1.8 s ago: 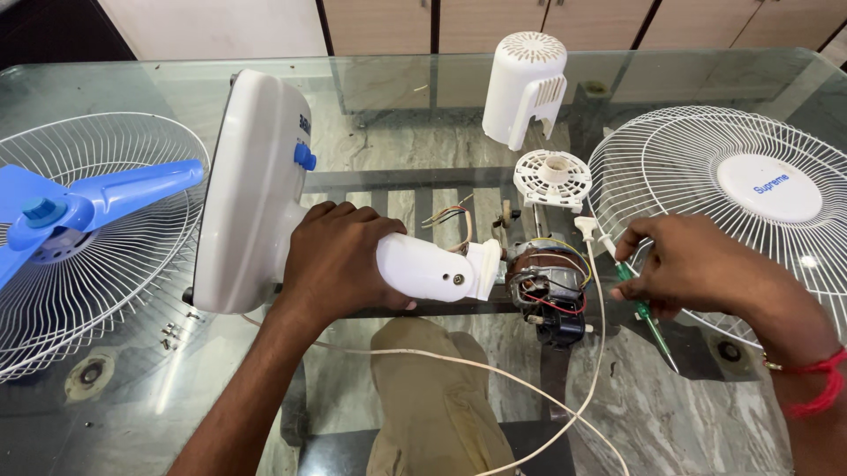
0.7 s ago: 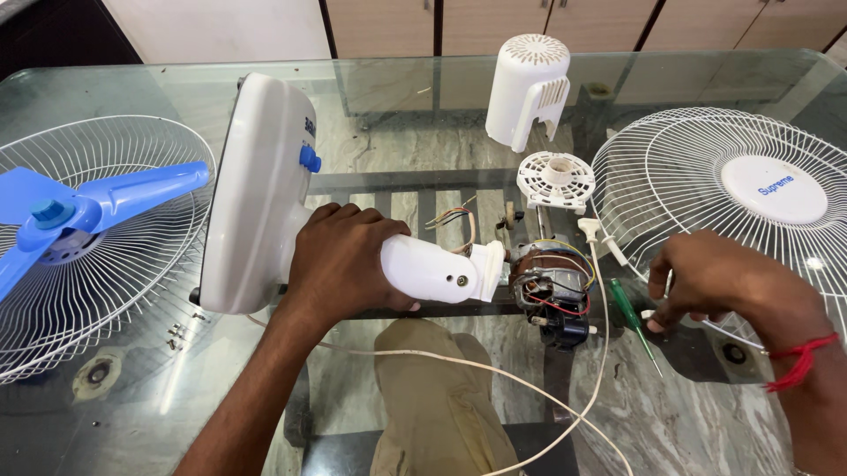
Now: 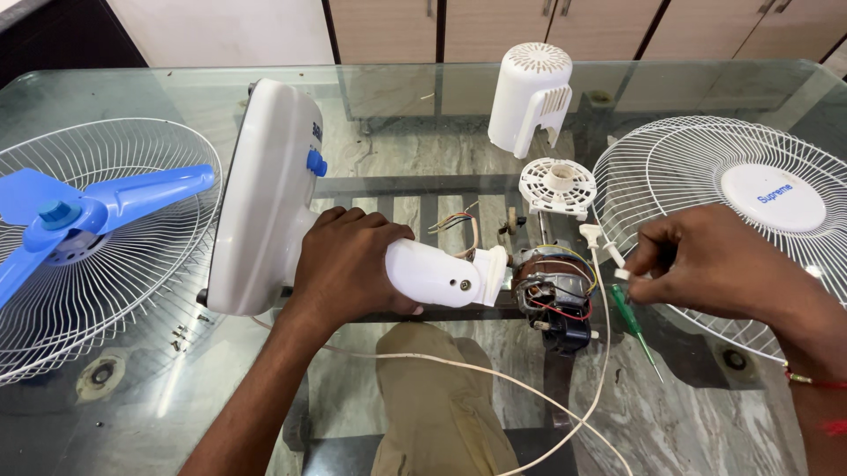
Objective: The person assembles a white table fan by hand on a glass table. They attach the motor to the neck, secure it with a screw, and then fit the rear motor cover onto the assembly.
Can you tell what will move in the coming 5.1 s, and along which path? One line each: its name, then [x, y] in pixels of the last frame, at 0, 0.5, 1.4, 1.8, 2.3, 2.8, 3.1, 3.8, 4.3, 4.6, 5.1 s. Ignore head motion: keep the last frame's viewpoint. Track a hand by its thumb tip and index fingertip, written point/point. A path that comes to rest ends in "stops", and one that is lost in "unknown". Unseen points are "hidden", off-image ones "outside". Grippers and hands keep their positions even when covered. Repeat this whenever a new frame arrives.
white wing-head screw: [623, 274] [522, 289] [474, 280] [472, 283] [467, 283] [461, 286] [463, 285] [462, 280] stops
right hand: [637, 297]/[643, 285] [516, 307]/[503, 270] [479, 306]/[455, 266] [480, 305]/[461, 267] [472, 308]/[455, 270] [468, 314]/[452, 281] [468, 309]/[454, 275] [443, 298]/[481, 279] [476, 314]/[455, 278] [464, 304]/[465, 273] [477, 321]/[484, 265]

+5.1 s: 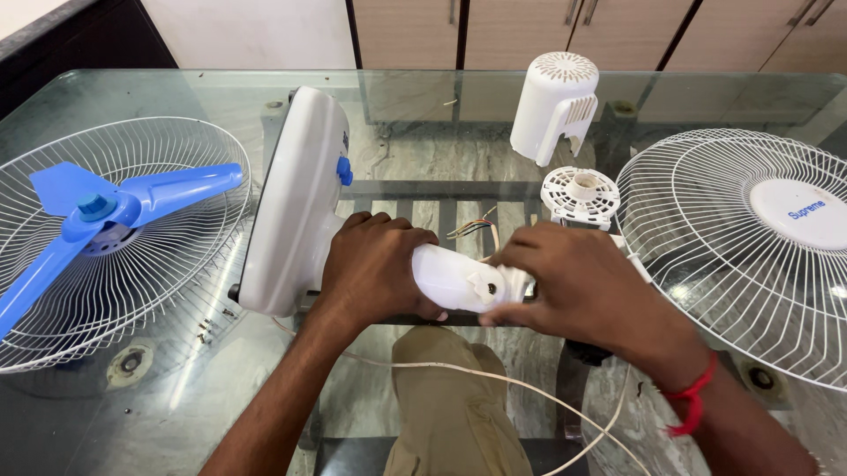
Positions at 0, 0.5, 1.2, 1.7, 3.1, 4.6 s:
left hand: [432, 321]/[429, 249] [429, 323]/[435, 248] [472, 330]/[479, 245] [482, 320]/[465, 278] [491, 316]/[491, 270] [466, 297]/[493, 281]
right hand: [497, 326]/[506, 271] [515, 322]/[496, 256] [502, 324]/[494, 273] [504, 326]/[499, 273] [502, 329]/[489, 267] [504, 328]/[486, 277]

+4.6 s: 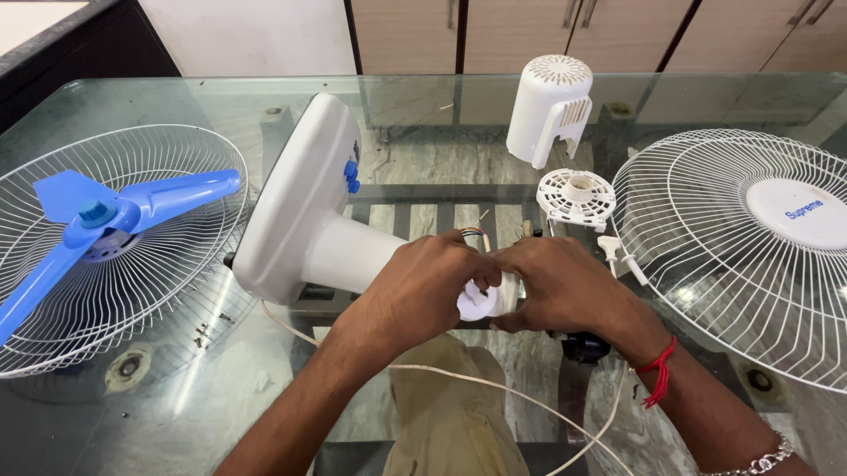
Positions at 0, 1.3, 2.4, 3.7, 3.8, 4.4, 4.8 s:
left hand: [462, 301]/[488, 284] [452, 306]/[503, 291] [461, 303]/[492, 270] [492, 324]/[481, 253] [488, 311]/[488, 255] [456, 305]/[495, 266] [464, 297]/[502, 264]
right hand: [500, 331]/[482, 280] [500, 332]/[495, 287] [498, 331]/[479, 273] [501, 330]/[492, 272] [500, 329]/[496, 274] [498, 331]/[503, 276] [495, 332]/[495, 273]

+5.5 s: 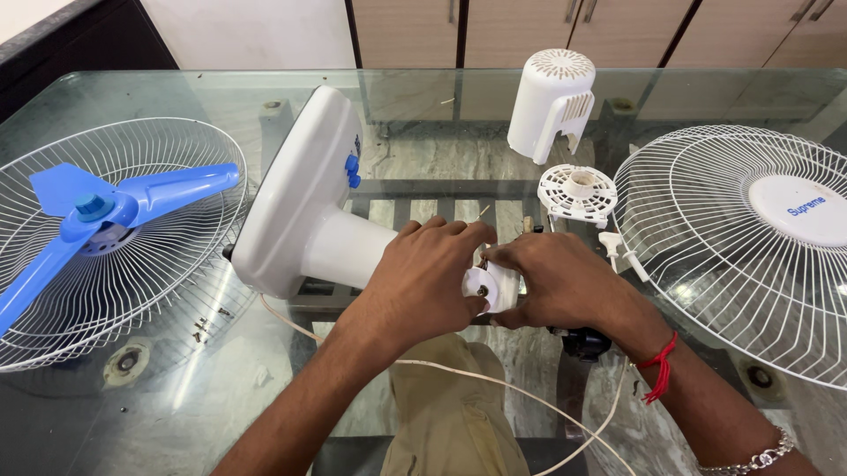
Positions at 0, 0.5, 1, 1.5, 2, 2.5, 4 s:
left hand: [470, 305]/[483, 246] [454, 292]/[496, 274] [483, 320]/[458, 268] [463, 307]/[480, 272] [466, 307]/[471, 272] [472, 309]/[458, 273] [459, 308]/[485, 274]
right hand: [497, 327]/[486, 256] [498, 330]/[495, 273] stops

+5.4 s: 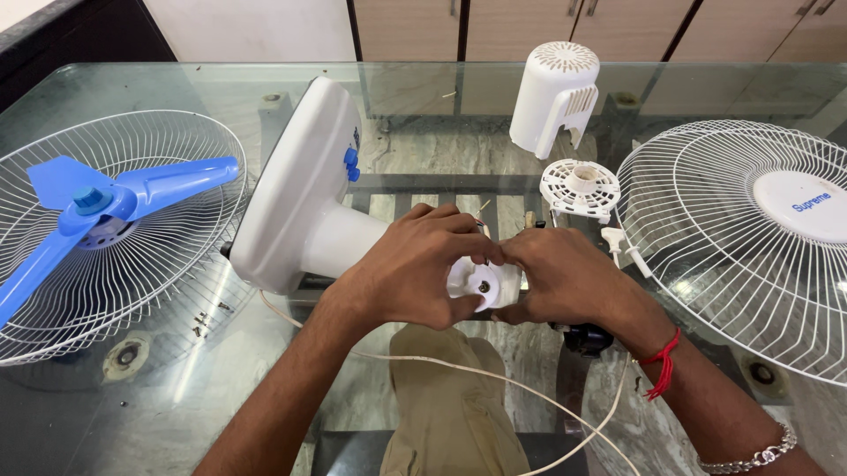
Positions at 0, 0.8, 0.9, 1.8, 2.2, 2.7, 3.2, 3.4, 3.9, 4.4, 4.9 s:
left hand: [467, 304]/[491, 266] [454, 290]/[493, 284] [458, 288]/[494, 284] [462, 307]/[500, 267] [452, 306]/[496, 269] [444, 293]/[494, 273] [467, 288]/[471, 286] [456, 291]/[494, 269] [416, 303]/[452, 248] [426, 317]/[444, 255] [426, 310]/[446, 254]
right hand: [502, 323]/[492, 266] [500, 321]/[490, 279] [501, 323]/[491, 279] [503, 322]/[500, 273] [504, 322]/[499, 270] [504, 321]/[501, 272] [504, 319]/[490, 270] [496, 322]/[494, 265] [501, 320]/[487, 249] [510, 313]/[485, 237] [509, 312]/[498, 269]

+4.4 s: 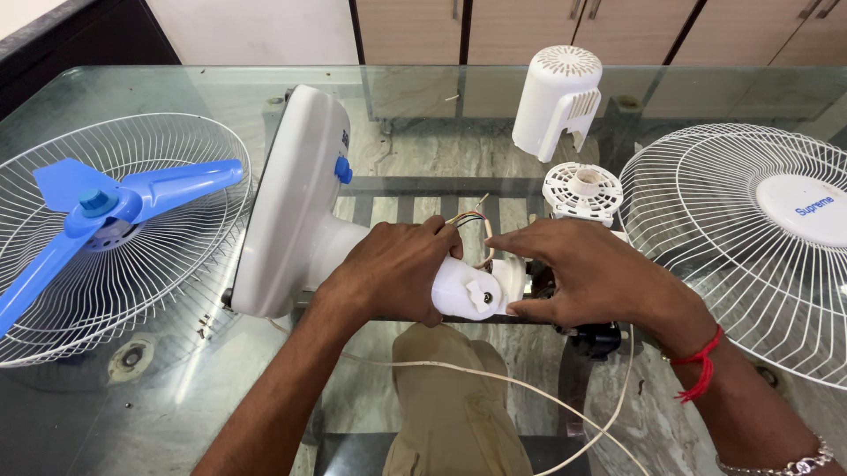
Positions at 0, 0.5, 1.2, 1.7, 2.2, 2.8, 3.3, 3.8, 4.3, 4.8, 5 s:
fan motor with wires: [574, 299] [571, 299] [565, 290] stops
left hand: [428, 319]/[446, 258] [428, 312]/[448, 257] [427, 308]/[447, 248] [427, 314]/[438, 245] [431, 310]/[432, 249] [428, 315]/[438, 249] [470, 310]/[458, 292] [458, 328]/[457, 240] [426, 296]/[442, 238] stops
right hand: [512, 315]/[487, 240] [511, 315]/[500, 272] [499, 310]/[510, 262] [490, 320]/[523, 275] [479, 321]/[521, 276] [502, 310]/[514, 270] [485, 312]/[511, 270] [491, 310]/[505, 264] [495, 306]/[520, 263] [487, 306]/[498, 252] [492, 306]/[514, 259]

